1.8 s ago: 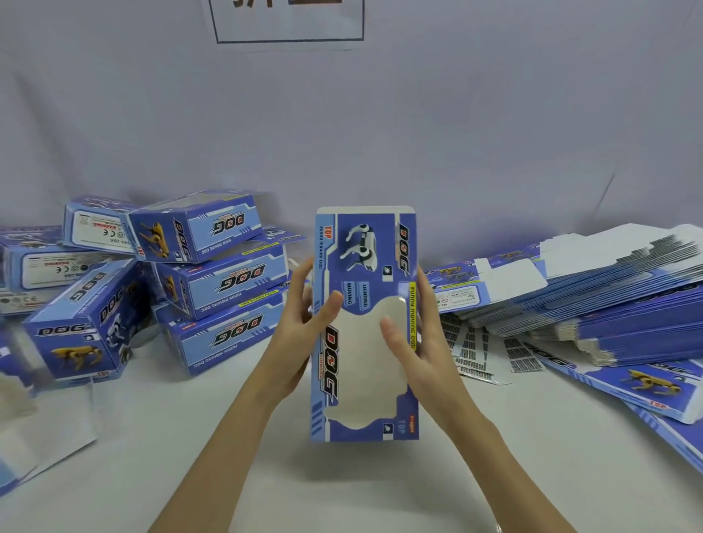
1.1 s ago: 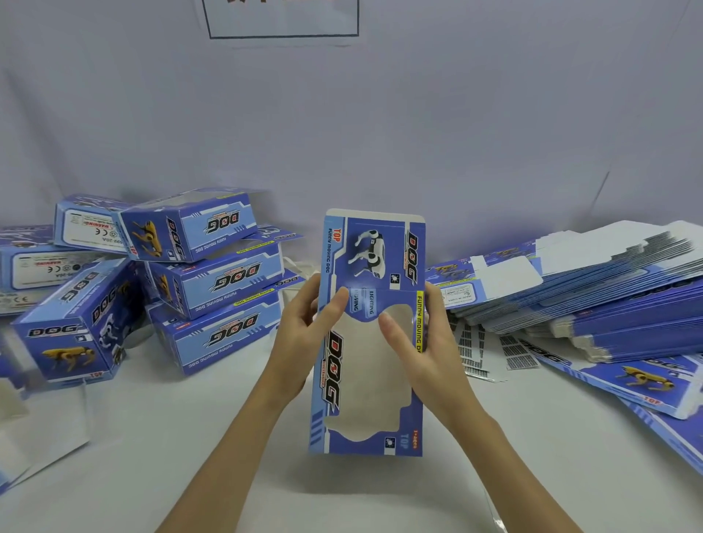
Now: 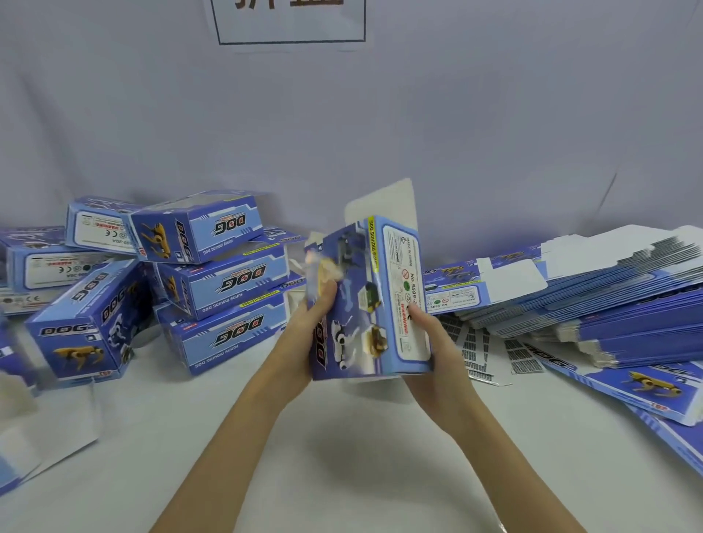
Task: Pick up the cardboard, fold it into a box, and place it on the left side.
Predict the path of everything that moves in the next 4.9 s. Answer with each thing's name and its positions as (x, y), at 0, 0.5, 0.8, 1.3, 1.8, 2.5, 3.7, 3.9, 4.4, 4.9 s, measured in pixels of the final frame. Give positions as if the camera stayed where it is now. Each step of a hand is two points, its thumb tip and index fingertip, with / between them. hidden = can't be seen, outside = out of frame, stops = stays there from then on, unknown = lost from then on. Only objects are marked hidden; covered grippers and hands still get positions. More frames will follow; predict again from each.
blue robot dog toy box: (368, 299) (375, 335) (379, 350) (376, 370) (373, 370) (377, 373) (386, 297) (377, 295) (366, 277) (340, 284)
left hand: (340, 283)/(352, 284) (357, 295)/(338, 255) (346, 283)/(338, 288) (342, 280)/(352, 288) (343, 290)/(351, 281) (361, 292)/(362, 287) (408, 356)/(354, 251) (383, 338)/(348, 251) (326, 288)/(353, 287) (307, 274)/(294, 252)
right hand: (395, 314)/(380, 301) (408, 300)/(422, 277) (408, 303)/(413, 278) (407, 305)/(403, 292) (416, 294)/(415, 277) (405, 300)/(402, 291) (469, 282)/(479, 255) (435, 288)/(453, 256) (385, 314)/(388, 285) (368, 336)/(388, 285)

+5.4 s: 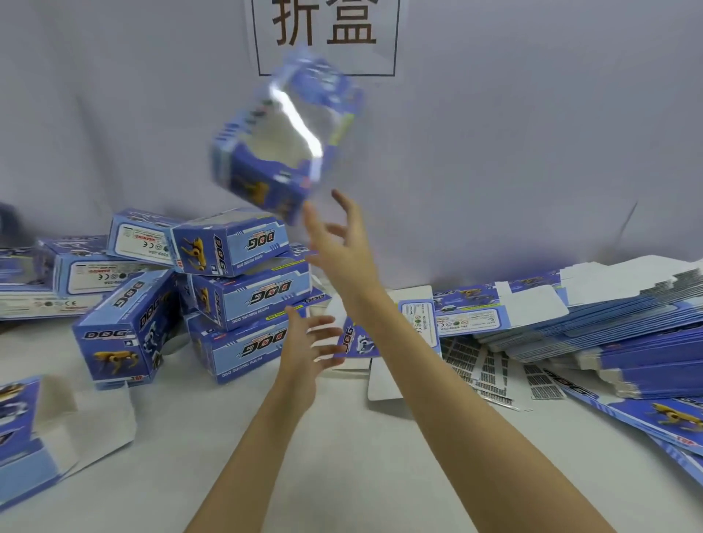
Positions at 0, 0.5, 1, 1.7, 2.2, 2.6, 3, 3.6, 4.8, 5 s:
blue robot dog toy box: (368, 335) (385, 334) (387, 323) (358, 339) (355, 340) (359, 333) (369, 334) (375, 342) (404, 373) (404, 374)
left hand: (291, 305)/(334, 324) (303, 309)/(329, 324) (331, 316)/(337, 321) (317, 285)/(362, 306) (309, 297)/(372, 297) (325, 315)/(361, 311) (352, 303)/(378, 302) (361, 303)/(370, 310) (377, 320)/(372, 298) (383, 322)/(363, 295)
right hand: (308, 205)/(334, 194) (382, 350)/(430, 312) (420, 374)/(417, 352) (400, 378)/(384, 343) (405, 369)/(389, 337) (393, 379)/(377, 327) (410, 365)/(412, 321) (410, 359)/(414, 316) (429, 326)/(435, 297) (434, 331)/(427, 309)

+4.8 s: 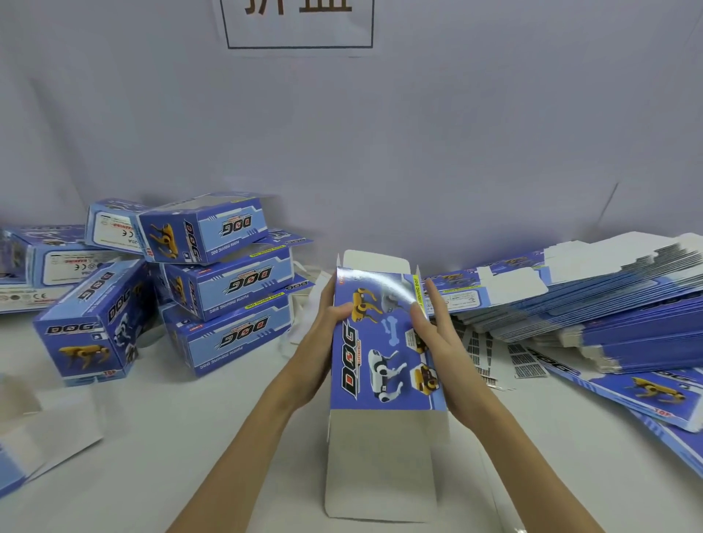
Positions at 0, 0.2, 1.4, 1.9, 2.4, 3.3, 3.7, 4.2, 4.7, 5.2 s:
blue robot dog toy box: (384, 357) (385, 358) (380, 325) (380, 329) (381, 360) (373, 371) (376, 368) (374, 346) (374, 340) (366, 347)
left hand: (357, 304)/(352, 282) (364, 306)/(344, 279) (348, 290)/(363, 289) (350, 321)/(354, 316) (350, 315)/(348, 284) (348, 313)/(356, 302) (352, 314)/(363, 311) (333, 279)/(328, 259) (358, 293)/(342, 295) (330, 299)/(337, 303)
right hand: (410, 308)/(418, 279) (416, 313)/(409, 291) (432, 299)/(397, 283) (405, 313)/(427, 283) (407, 323)/(415, 281) (406, 313)/(404, 307) (412, 310)/(409, 298) (391, 324)/(411, 288) (417, 299)/(395, 305) (401, 313)/(409, 292)

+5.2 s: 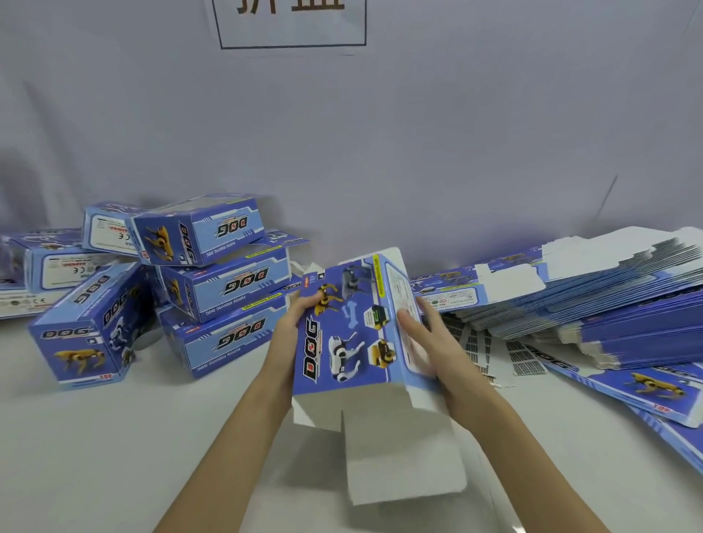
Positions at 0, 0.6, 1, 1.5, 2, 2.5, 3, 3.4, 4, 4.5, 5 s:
blue robot dog toy box: (362, 346) (380, 385) (387, 391) (406, 400) (386, 402) (381, 332) (382, 306) (351, 305) (341, 312) (342, 314) (343, 320)
left hand: (326, 299)/(333, 303) (360, 319)/(363, 315) (357, 300)/(375, 325) (358, 301)/(397, 331) (371, 315)/(359, 328) (307, 270)/(340, 291) (381, 362)/(363, 274) (403, 351)/(352, 256) (404, 350)/(359, 257) (402, 350)/(361, 258) (403, 356)/(384, 272)
right hand: (396, 312)/(405, 291) (406, 315)/(407, 317) (429, 296)/(405, 301) (416, 319)/(397, 333) (407, 316)/(393, 323) (476, 286)/(465, 279) (446, 296)/(445, 270) (402, 314)/(410, 269) (403, 308)/(405, 262) (409, 308)/(407, 264) (401, 309)/(402, 265)

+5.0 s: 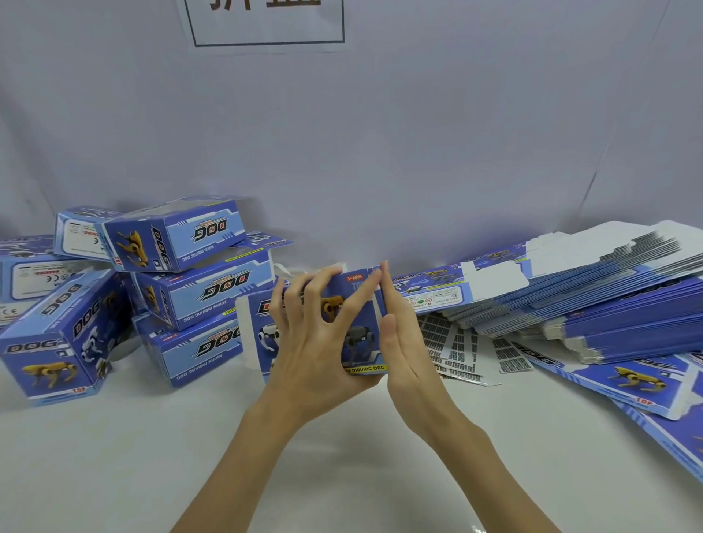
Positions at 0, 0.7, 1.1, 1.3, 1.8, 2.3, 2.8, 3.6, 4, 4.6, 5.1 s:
blue robot dog toy box: (324, 324) (330, 315) (325, 314) (324, 314) (341, 305) (373, 290) (369, 327) (364, 340) (350, 323) (350, 339) (363, 354)
left hand: (387, 359)/(366, 274) (377, 344)/(362, 276) (377, 339)/(366, 284) (372, 337)/(363, 284) (385, 339)/(352, 266) (305, 287)/(309, 284) (339, 300)/(318, 257) (350, 303)/(341, 277) (340, 292)/(333, 277) (309, 286)/(310, 273) (342, 303)/(335, 277)
right hand: (383, 312)/(383, 266) (367, 333)/(388, 281) (367, 333)/(381, 285) (359, 336)/(379, 286) (419, 300)/(390, 289) (381, 345)/(391, 292) (367, 322)/(407, 266) (370, 317)/(386, 289) (373, 324)/(411, 272) (374, 322)/(404, 272) (393, 312)/(388, 295)

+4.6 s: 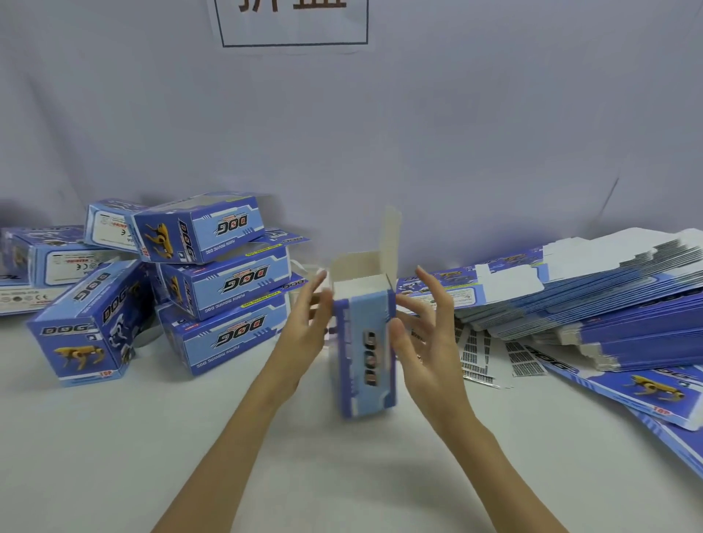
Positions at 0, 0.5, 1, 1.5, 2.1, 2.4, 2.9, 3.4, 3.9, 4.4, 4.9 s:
blue robot dog toy box: (366, 335) (379, 350) (382, 347) (385, 353) (383, 355) (393, 306) (381, 305) (375, 302) (334, 299) (387, 258) (17, 234)
left hand: (328, 281)/(327, 269) (359, 299)/(353, 274) (363, 300)/(327, 248) (357, 293)/(356, 283) (363, 302)/(368, 289) (415, 348)/(361, 266) (390, 357)/(362, 269) (321, 281)/(335, 279) (321, 285)/(305, 266) (297, 289)/(324, 292) (309, 307)/(337, 327)
right hand: (390, 319)/(421, 271) (409, 309)/(405, 294) (407, 307)/(441, 259) (422, 305)/(424, 297) (417, 305)/(408, 291) (430, 291)/(440, 287) (491, 279)/(463, 282) (393, 310)/(393, 293) (376, 336)/(384, 288) (418, 297)/(426, 280) (292, 281)/(293, 238)

